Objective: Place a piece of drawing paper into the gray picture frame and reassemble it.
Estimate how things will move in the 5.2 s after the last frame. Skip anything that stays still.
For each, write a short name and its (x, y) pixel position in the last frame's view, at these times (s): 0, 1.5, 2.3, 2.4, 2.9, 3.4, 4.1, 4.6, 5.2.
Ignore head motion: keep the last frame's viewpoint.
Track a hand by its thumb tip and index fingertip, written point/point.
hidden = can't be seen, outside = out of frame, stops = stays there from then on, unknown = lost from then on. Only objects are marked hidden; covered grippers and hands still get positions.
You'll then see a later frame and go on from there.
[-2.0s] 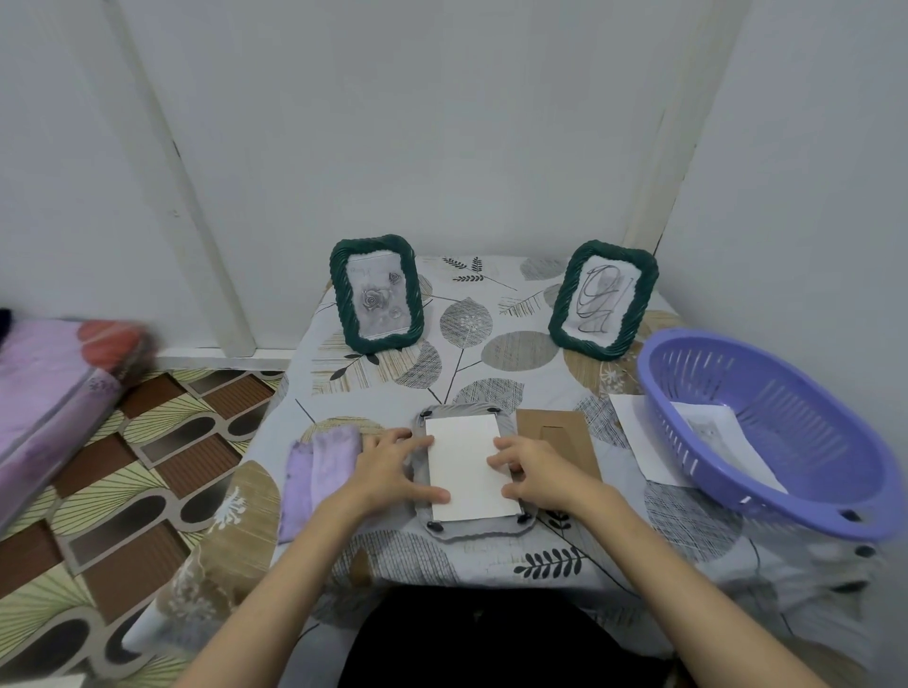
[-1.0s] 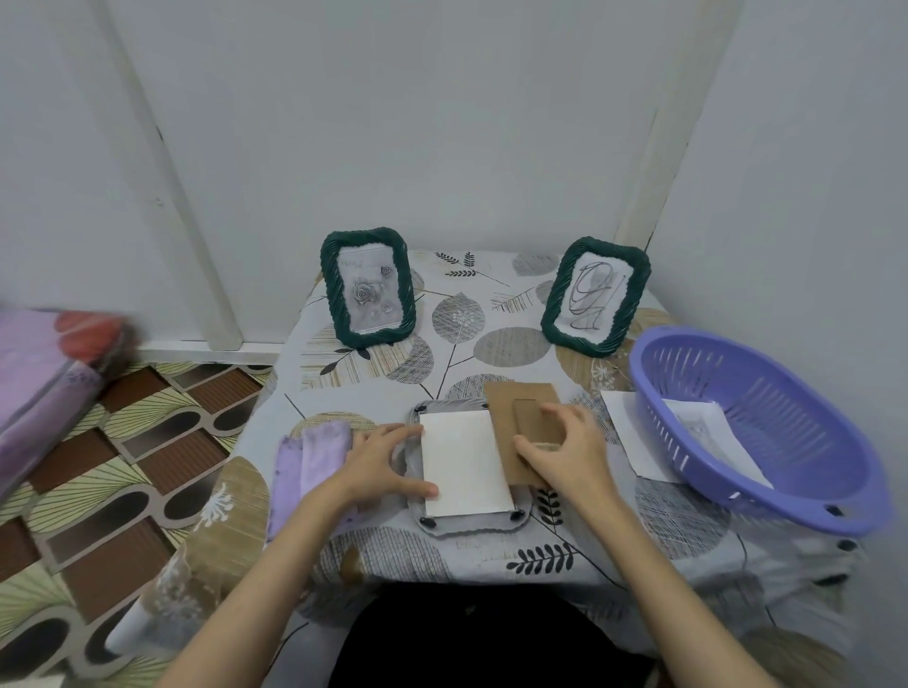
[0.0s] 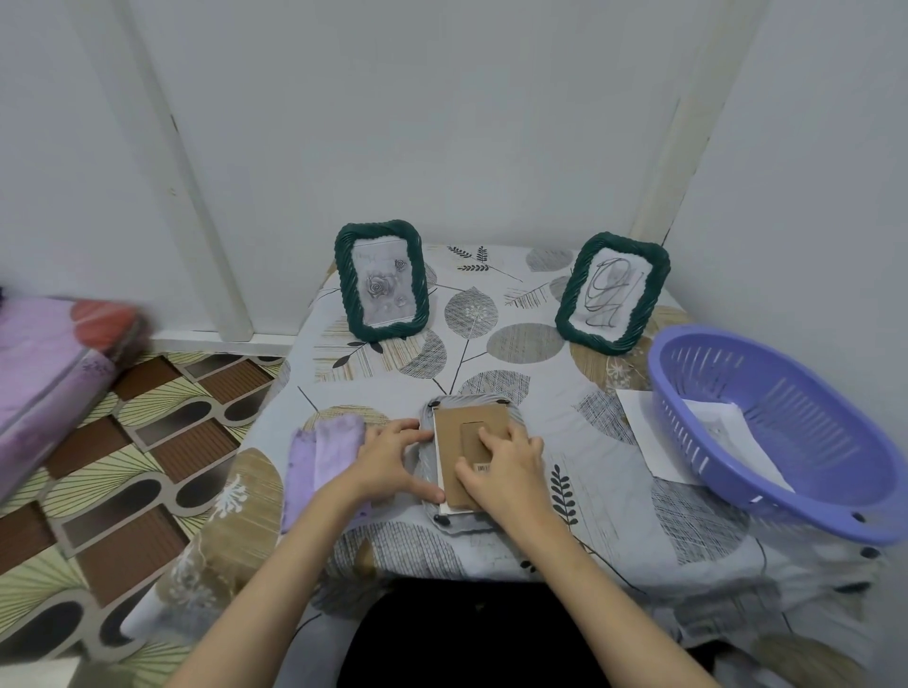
left hand: (444, 495)/(433, 427) (453, 490)/(449, 426) (490, 464)/(478, 408) (489, 468)/(478, 412) (484, 468)/(479, 412) (484, 469)/(479, 413) (484, 469)/(479, 413) (448, 410)/(439, 393) (454, 415)/(445, 398)
right hand: (460, 453)/(481, 421) (451, 466)/(477, 427) (515, 492)/(501, 457) (516, 484)/(502, 453) (507, 413)/(504, 390) (506, 417)/(502, 401) (504, 422)/(506, 400) (481, 448)/(484, 415) (481, 449)/(480, 416)

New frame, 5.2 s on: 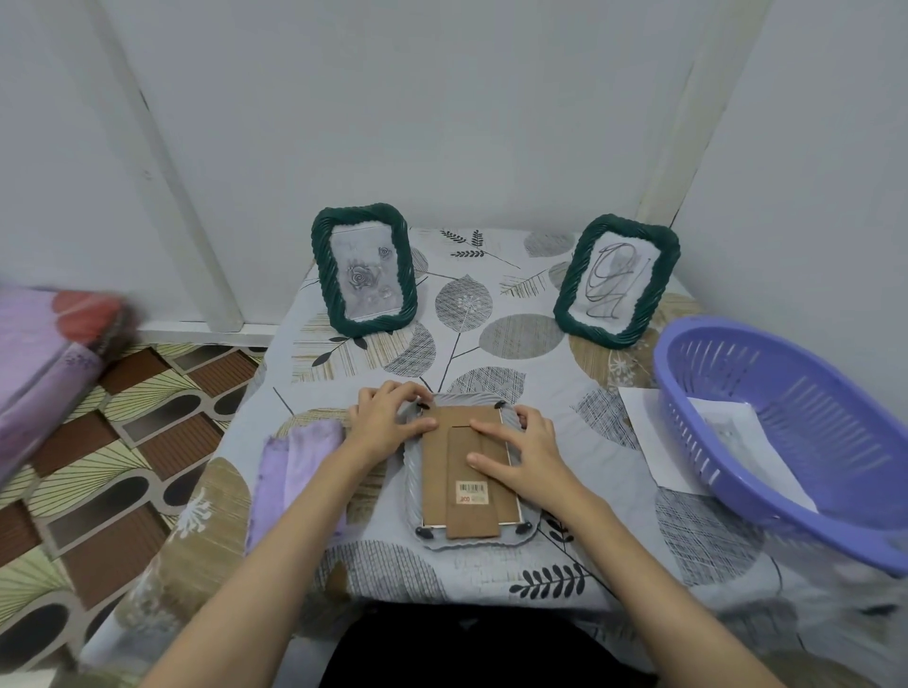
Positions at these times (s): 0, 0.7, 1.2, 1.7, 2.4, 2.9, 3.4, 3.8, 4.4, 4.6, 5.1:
gray picture frame: (470, 471) (469, 471) (470, 473) (469, 470) (465, 473) (467, 472) (465, 474) (467, 473) (466, 476) (468, 473) (490, 451)
left hand: (440, 419)/(431, 399) (473, 498)/(459, 441) (470, 501)/(463, 446) (469, 501)/(463, 447) (468, 508)/(461, 452) (442, 541)/(441, 476) (439, 509)/(436, 472) (445, 514)/(424, 451) (440, 535)/(435, 509) (428, 497)/(412, 438) (441, 424)/(444, 389)
right hand: (469, 458)/(469, 421) (480, 454)/(480, 417) (515, 531)/(506, 498) (513, 526)/(513, 511) (468, 529)/(467, 476) (470, 530)/(469, 475) (471, 525)/(469, 476) (475, 535)/(470, 475) (479, 537)/(472, 478) (472, 534)/(471, 476) (470, 431)/(478, 378)

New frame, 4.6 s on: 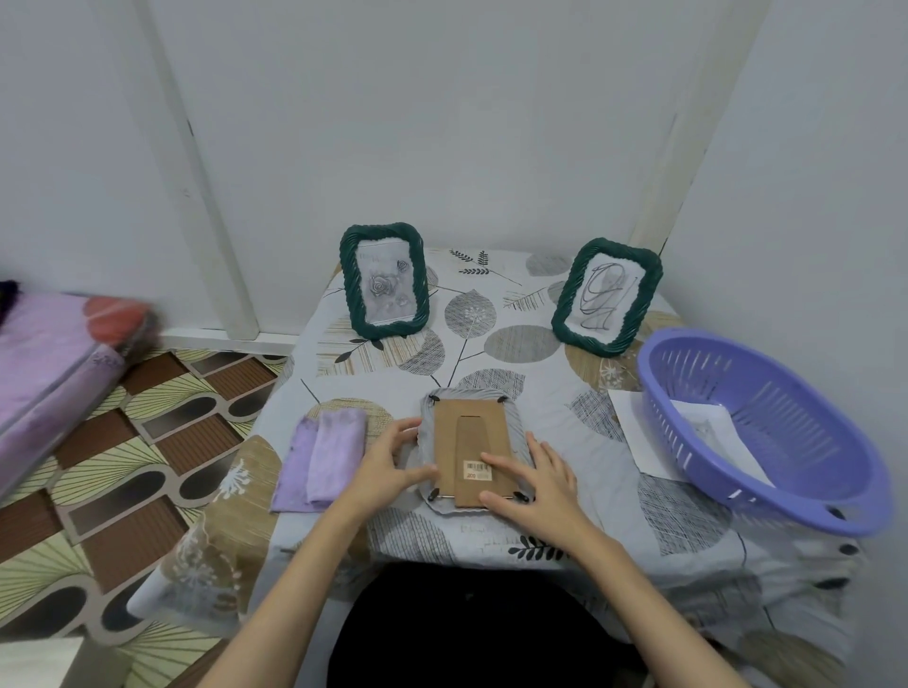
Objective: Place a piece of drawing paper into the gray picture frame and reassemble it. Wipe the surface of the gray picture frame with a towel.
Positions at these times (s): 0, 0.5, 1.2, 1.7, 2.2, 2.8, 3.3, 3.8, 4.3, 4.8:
gray picture frame: (474, 451) (495, 423) (477, 439) (473, 459) (475, 459) (479, 485) (475, 461) stops
light purple towel: (321, 460) (321, 460) (321, 460) (303, 464) (322, 457) (467, 418) (513, 441) (498, 433) (480, 433) (488, 436)
left hand: (439, 472)/(425, 423) (453, 406)/(456, 379) (454, 462)/(425, 392) (395, 420)/(377, 395) (323, 455)/(306, 455) (458, 417)/(462, 400) (435, 433)/(440, 415) (445, 505)/(442, 405) stops
right hand: (478, 497)/(477, 453) (479, 405)/(485, 366) (513, 458)/(530, 407) (514, 466)/(520, 444) (514, 470)/(527, 439) (476, 417)/(473, 407) (515, 471)/(521, 466) (496, 445)/(506, 418) (482, 445)/(481, 423) (478, 450)/(487, 424)

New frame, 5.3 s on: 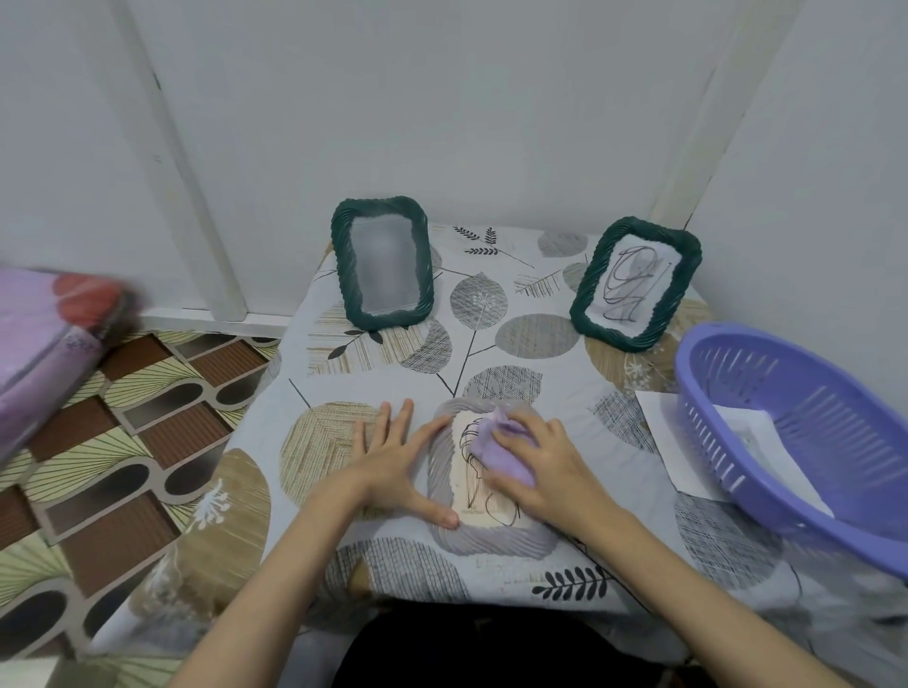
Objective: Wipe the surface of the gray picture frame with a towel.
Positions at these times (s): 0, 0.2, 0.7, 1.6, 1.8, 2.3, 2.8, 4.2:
light purple towel: (499, 445) (495, 436) (488, 459) (475, 491) (494, 484) (479, 465) (510, 469) (481, 466)
right hand: (488, 470)/(492, 441) (486, 453)/(487, 431) (469, 454)/(477, 423) (456, 497)/(456, 467) (472, 486)/(479, 465) (457, 459)/(470, 449) (487, 470)/(494, 457) (474, 477)/(467, 453)

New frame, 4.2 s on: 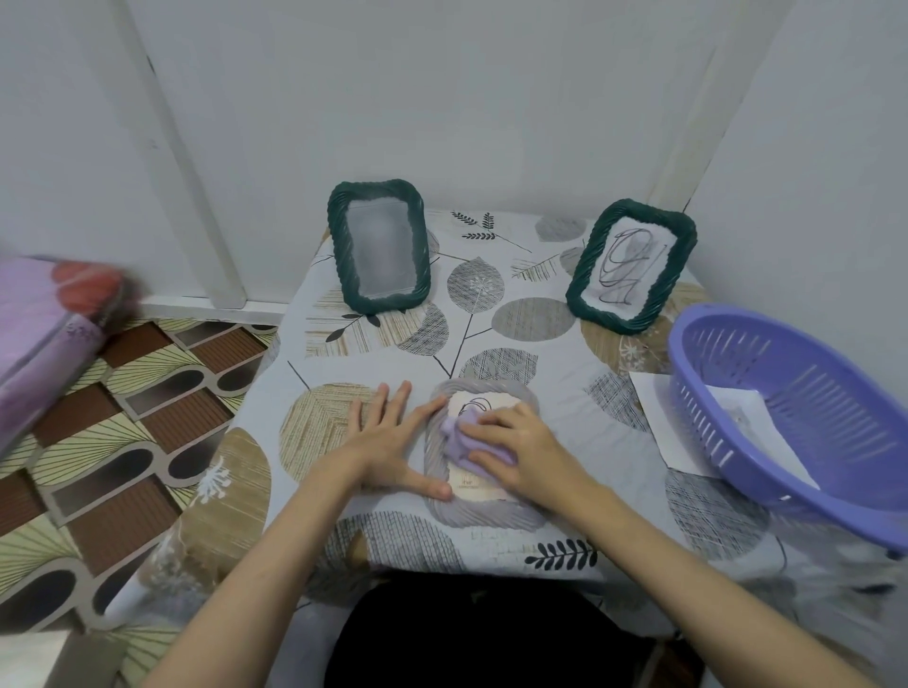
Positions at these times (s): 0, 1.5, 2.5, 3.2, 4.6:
light purple towel: (477, 443) (499, 424) (528, 482) (461, 460) (523, 462)
right hand: (469, 453)/(463, 431) (498, 410)/(496, 412) (530, 480)/(515, 475) (456, 448)/(442, 431) (523, 447)/(510, 440)

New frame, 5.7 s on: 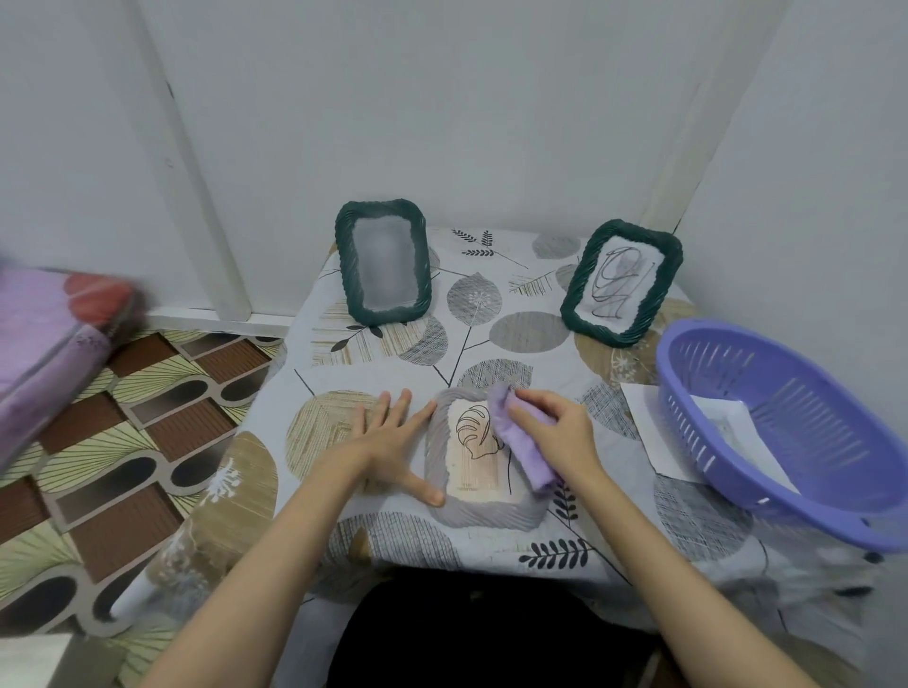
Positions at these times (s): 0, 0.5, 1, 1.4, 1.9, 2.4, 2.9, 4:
gray picture frame: (484, 457) (484, 477) (484, 477) (495, 468) (518, 448) (557, 397) (538, 377) (510, 238)
light purple towel: (521, 436) (432, 424) (334, 441) (313, 441) (313, 441) (313, 441) (313, 441) hidden
left hand: (446, 504)/(433, 395) (428, 414)/(437, 379) (380, 439)/(358, 381) (472, 481)/(458, 415) (466, 453)/(450, 369) (470, 398)/(471, 305) (461, 387)/(460, 302) (471, 274)/(473, 215)
right hand: (510, 407)/(515, 393) (467, 416)/(474, 377) (507, 452)/(507, 416) (515, 468)/(529, 419) (544, 444)/(572, 392) (551, 403)/(583, 326) (559, 352)/(593, 265) (535, 244)/(529, 191)

